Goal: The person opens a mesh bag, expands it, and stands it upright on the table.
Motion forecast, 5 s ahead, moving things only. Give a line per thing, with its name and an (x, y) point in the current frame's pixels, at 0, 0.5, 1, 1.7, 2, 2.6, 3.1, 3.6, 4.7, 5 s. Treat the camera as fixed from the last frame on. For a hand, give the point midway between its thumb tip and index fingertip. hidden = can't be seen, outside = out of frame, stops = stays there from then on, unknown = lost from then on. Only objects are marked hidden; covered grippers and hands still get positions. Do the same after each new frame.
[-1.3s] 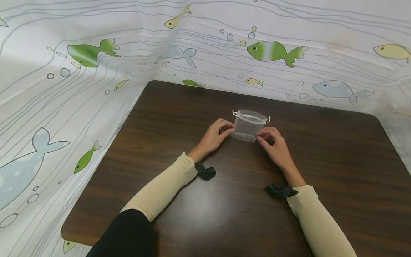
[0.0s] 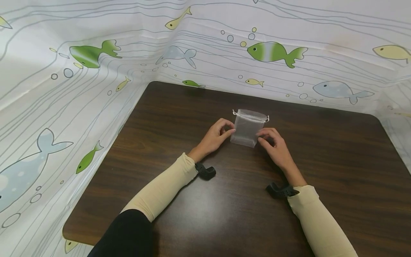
left hand: (232, 129) (232, 130) (231, 130) (235, 124) (236, 124) (235, 124) (235, 124) (234, 121) stops

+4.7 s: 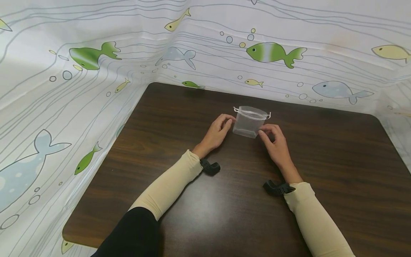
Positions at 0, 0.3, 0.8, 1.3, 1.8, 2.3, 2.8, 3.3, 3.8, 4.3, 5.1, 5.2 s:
left hand: (231, 120) (232, 121) (235, 124) (235, 122) (237, 123) (242, 131) (243, 131) (239, 122) (240, 123) (232, 122) (232, 125) (233, 127)
right hand: (258, 130) (257, 131) (256, 133) (249, 139) (252, 136) (254, 133) stops

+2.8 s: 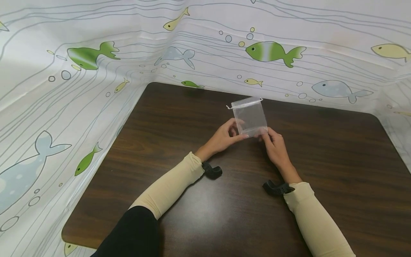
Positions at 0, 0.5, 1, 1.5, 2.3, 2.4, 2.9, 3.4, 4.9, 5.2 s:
white mesh drawstring bag: (250, 118) (253, 116) (250, 120) (248, 122) (246, 126) (246, 125) (250, 121) (251, 126) (251, 120) (251, 127)
left hand: (243, 130) (238, 122) (239, 123) (232, 121) (231, 125) (232, 126) (234, 125) (234, 127) (230, 121) (233, 125)

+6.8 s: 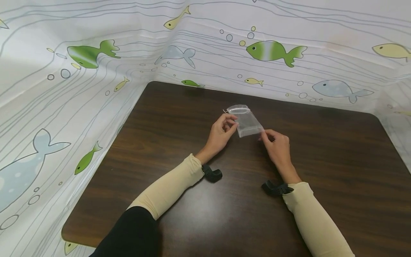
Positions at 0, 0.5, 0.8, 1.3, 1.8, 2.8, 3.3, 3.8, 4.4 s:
white mesh drawstring bag: (245, 121) (252, 124) (254, 122) (252, 125) (252, 123) (252, 122) (247, 128) (244, 124) (250, 125)

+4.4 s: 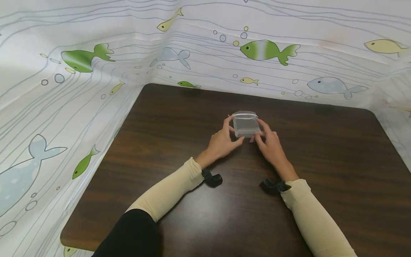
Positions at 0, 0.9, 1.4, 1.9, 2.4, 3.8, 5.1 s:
left hand: (235, 126) (228, 124) (227, 122) (229, 128) (229, 121) (230, 123) (225, 121)

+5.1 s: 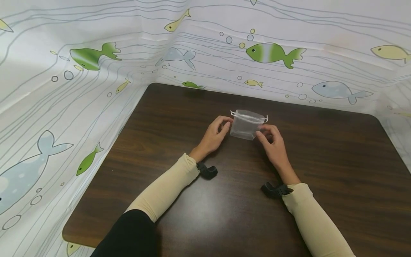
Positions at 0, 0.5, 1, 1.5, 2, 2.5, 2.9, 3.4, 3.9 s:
left hand: (229, 122) (229, 122) (224, 118) (228, 125) (230, 128) (233, 130) stops
right hand: (256, 130) (256, 131) (264, 127) (258, 129) (248, 135) stops

